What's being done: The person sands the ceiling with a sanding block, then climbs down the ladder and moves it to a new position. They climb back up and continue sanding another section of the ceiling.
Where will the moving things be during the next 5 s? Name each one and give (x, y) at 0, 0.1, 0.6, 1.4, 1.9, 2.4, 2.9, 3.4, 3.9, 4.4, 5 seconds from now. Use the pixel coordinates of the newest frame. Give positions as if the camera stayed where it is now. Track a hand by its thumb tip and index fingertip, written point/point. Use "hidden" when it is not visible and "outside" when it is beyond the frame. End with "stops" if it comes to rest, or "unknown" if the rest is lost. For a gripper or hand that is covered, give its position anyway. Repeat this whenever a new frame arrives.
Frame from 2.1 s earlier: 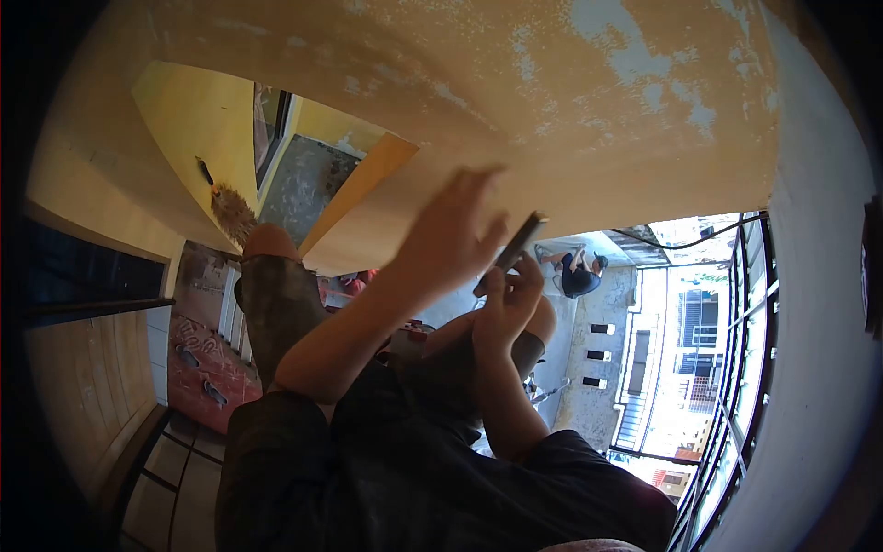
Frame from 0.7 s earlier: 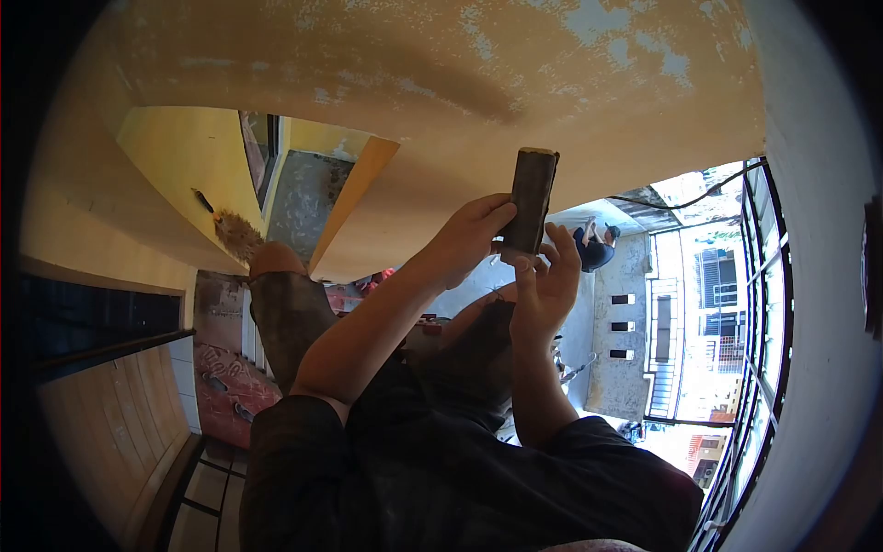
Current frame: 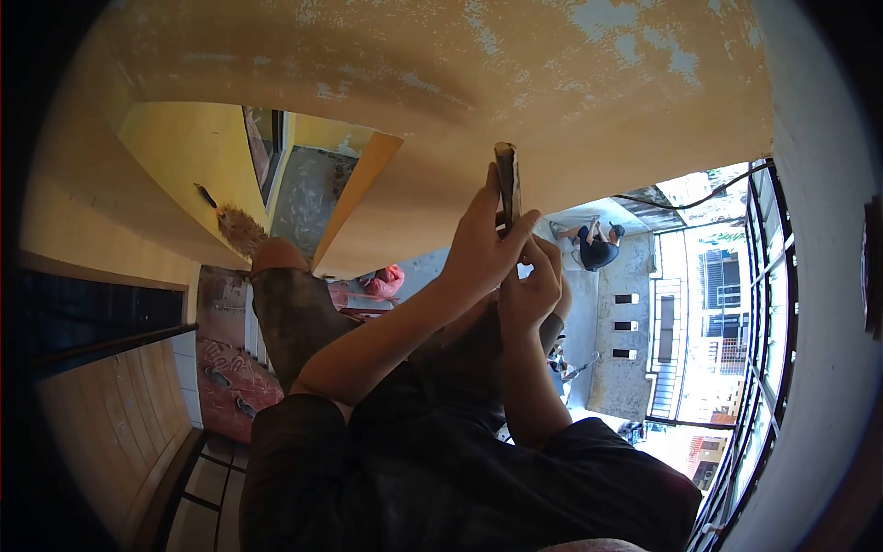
sanding block wrapped in dark sandpaper: (508, 193) (516, 197) (509, 193) (546, 116) (549, 129) (509, 172) (557, 186) (532, 173) (541, 134) (580, 104) (546, 136)
left hand: (531, 215)/(493, 163) (530, 210)/(500, 165) (502, 196)/(518, 163) (550, 140)/(556, 109) (555, 149)/(566, 123) (514, 190)/(520, 161) (555, 201)/(542, 153) (526, 202)/(520, 164) (412, 130)/(400, 85) (415, 149)/(408, 94) (414, 142)/(401, 89)
right hand: (508, 251)/(517, 234) (508, 248)/(520, 232) (553, 250)/(574, 230) (512, 240)/(528, 221) (512, 240)/(521, 225) (515, 235)/(525, 219) (556, 231)/(558, 210) (506, 207)/(550, 171) (509, 143)/(562, 136) (543, 112)/(605, 111) (514, 141)/(567, 137)

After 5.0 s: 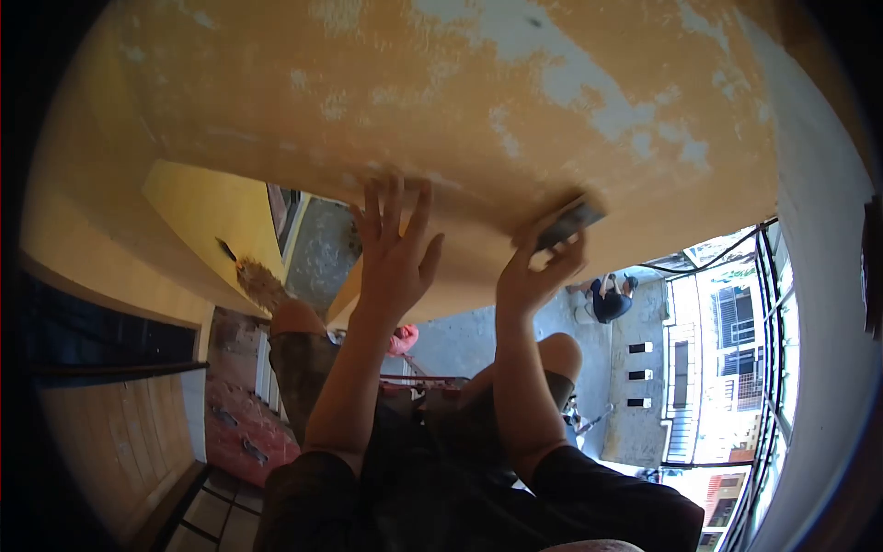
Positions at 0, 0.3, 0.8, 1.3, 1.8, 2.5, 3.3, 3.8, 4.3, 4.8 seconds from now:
sanding block wrapped in dark sandpaper: (561, 224) (549, 229) (595, 199) (558, 226) (584, 211) (565, 220) (585, 202) (565, 222) (593, 208) (568, 221)
right hand: (531, 228)/(582, 224) (529, 225)/(583, 218) (553, 204)/(621, 204) (525, 230)/(594, 232) (544, 217)/(622, 230) (532, 225)/(607, 227) (543, 210)/(621, 215) (540, 230)/(607, 228) (554, 215)/(624, 223) (532, 216)/(603, 215)

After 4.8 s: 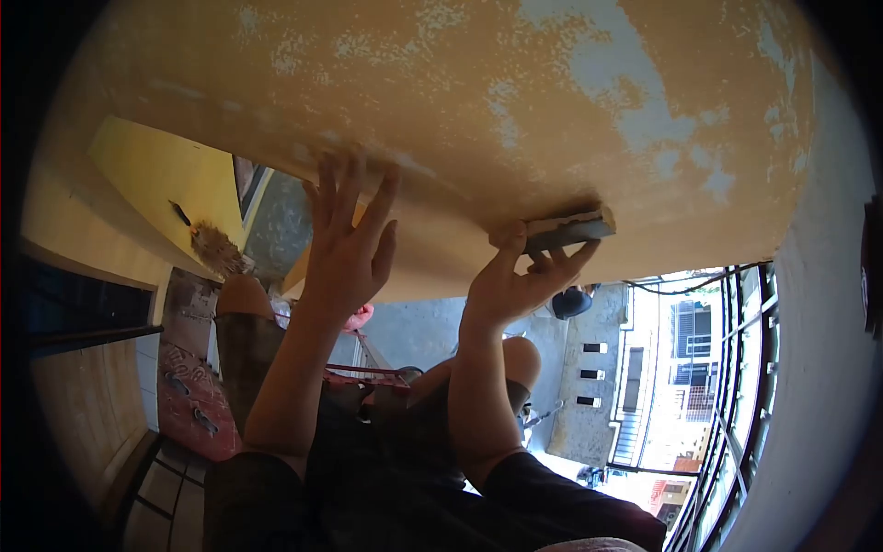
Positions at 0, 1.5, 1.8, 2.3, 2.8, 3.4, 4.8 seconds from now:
sanding block wrapped in dark sandpaper: (555, 230) (441, 309) (489, 280) (576, 204) (538, 209) (577, 219) (550, 246)
left hand: (386, 222)/(399, 170) (385, 225)/(396, 170) (375, 226)/(386, 177) (376, 235)/(388, 187) (379, 229)/(386, 180) (379, 234)/(383, 180) (451, 241)/(468, 197)
right hand: (515, 218)/(595, 229) (423, 329)/(466, 300) (460, 297)/(512, 283) (532, 202)/(596, 211) (500, 202)/(561, 201) (537, 223)/(590, 225) (530, 246)/(571, 244)

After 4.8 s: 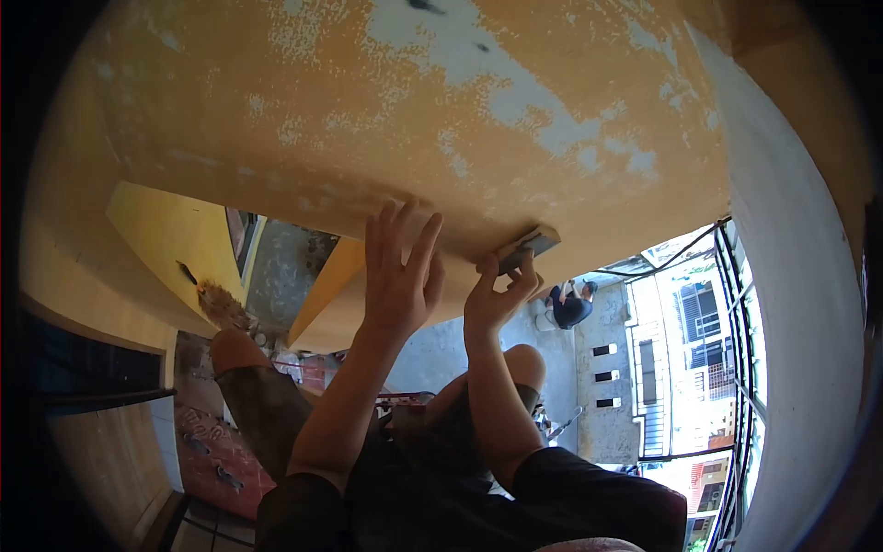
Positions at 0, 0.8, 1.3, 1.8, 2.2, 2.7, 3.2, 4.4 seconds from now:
sanding block wrapped in dark sandpaper: (519, 250) (564, 222) (523, 247) (563, 222) (561, 215) (498, 236) (437, 311) (377, 374)
left hand: (432, 258)/(438, 220) (423, 267)/(428, 217) (422, 272)/(430, 222) (426, 274)/(432, 225) (425, 276)/(432, 228) (423, 277)/(431, 226) (382, 262)/(372, 213) (404, 347)/(382, 324)
right hand: (502, 254)/(536, 244) (534, 233)/(576, 226) (502, 257)/(541, 250) (534, 233)/(574, 227) (525, 222)/(572, 219) (472, 239)/(514, 229) (421, 330)/(448, 309) (359, 377)/(375, 352)

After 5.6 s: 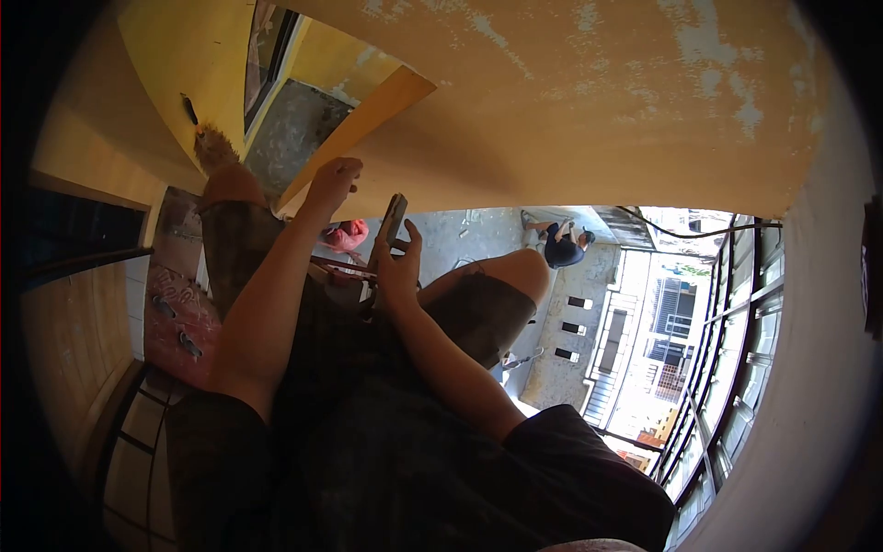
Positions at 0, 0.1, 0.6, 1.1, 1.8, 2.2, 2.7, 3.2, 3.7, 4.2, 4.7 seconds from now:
sanding block wrapped in dark sandpaper: (389, 230) (387, 233) (433, 234) (447, 264) (469, 263) (525, 240) (497, 220) (491, 224) (500, 222) (509, 249) (476, 254)
left hand: (359, 163)/(359, 165) (366, 173)/(364, 175) (367, 192)/(360, 192) (362, 207)/(348, 210) (341, 203)/(335, 207) (302, 208)/(302, 201) (285, 266)/(283, 266) (329, 265)/(317, 252) (352, 243)/(339, 248) (322, 247)/(313, 249) (341, 260)/(329, 256)
right hand: (380, 239)/(408, 223) (379, 241)/(407, 226) (429, 245)/(456, 229) (446, 272)/(463, 245) (472, 281)/(497, 243) (529, 255)/(545, 229) (500, 231)/(513, 211) (494, 231)/(506, 216) (502, 230)/(515, 216) (504, 249)/(523, 244) (257, 233)/(254, 227)

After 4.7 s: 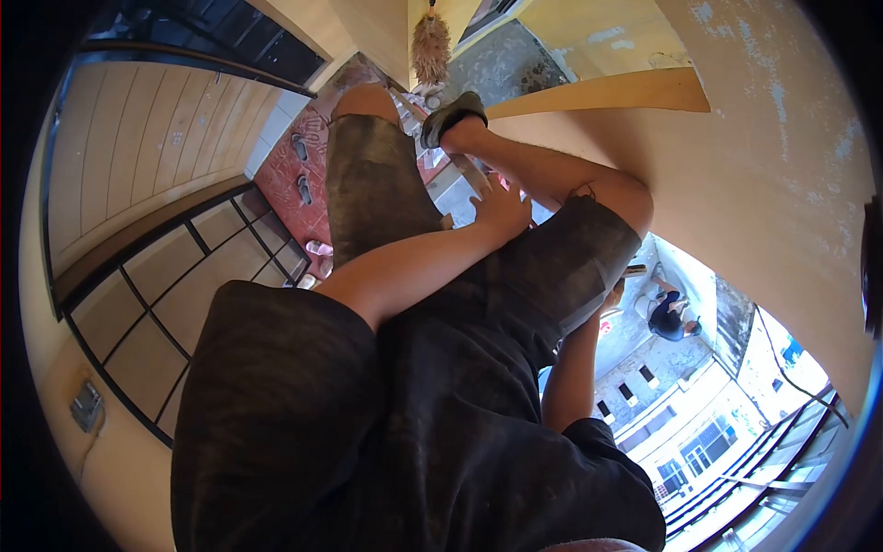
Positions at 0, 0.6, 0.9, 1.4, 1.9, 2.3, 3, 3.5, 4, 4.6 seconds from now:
sanding block wrapped in dark sandpaper: (631, 272) hidden hidden hidden hidden (610, 232) (596, 228) (593, 221) (590, 221) (596, 236)
left hand: (525, 199)/(514, 189) (538, 203)/(532, 195) (509, 137)/(498, 128) (250, 132)/(262, 127) (354, 254)/(353, 254) (310, 249)/(311, 251) (413, 176)/(401, 182) (390, 170)/(381, 177) (365, 229)/(360, 233) (361, 234)/(356, 236)
right hand: (452, 129)/(450, 123) (450, 144)/(453, 138) (447, 152)/(451, 145) (447, 150)/(453, 144) (447, 142)/(453, 138) (534, 209)/(547, 197) (582, 237)/(603, 230) (581, 237)/(580, 225) (580, 240)/(595, 234) (582, 245)/(603, 246)

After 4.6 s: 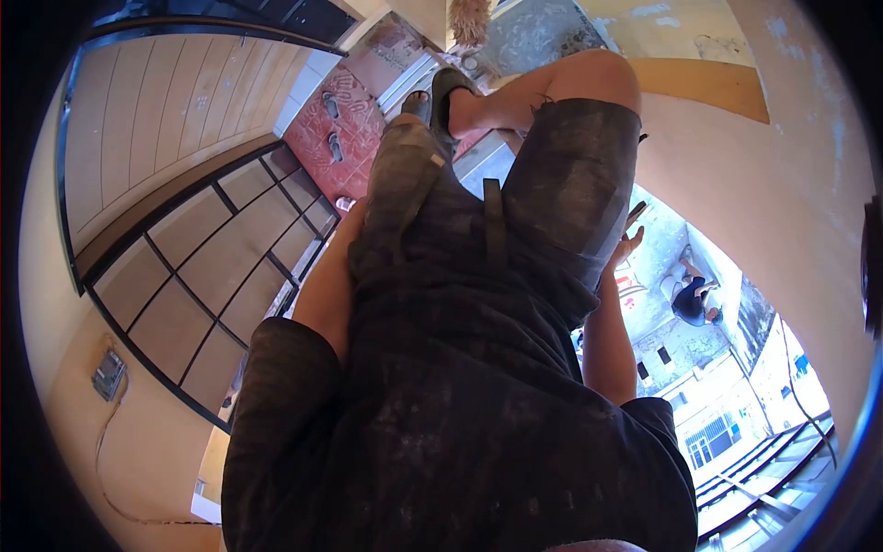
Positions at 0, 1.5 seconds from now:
sanding block wrapped in dark sandpaper: (633, 217) (634, 249)
left hand: (394, 197)/(389, 198) (361, 104)/(358, 99)
right hand: (619, 224)/(639, 227) (618, 248)/(643, 249)

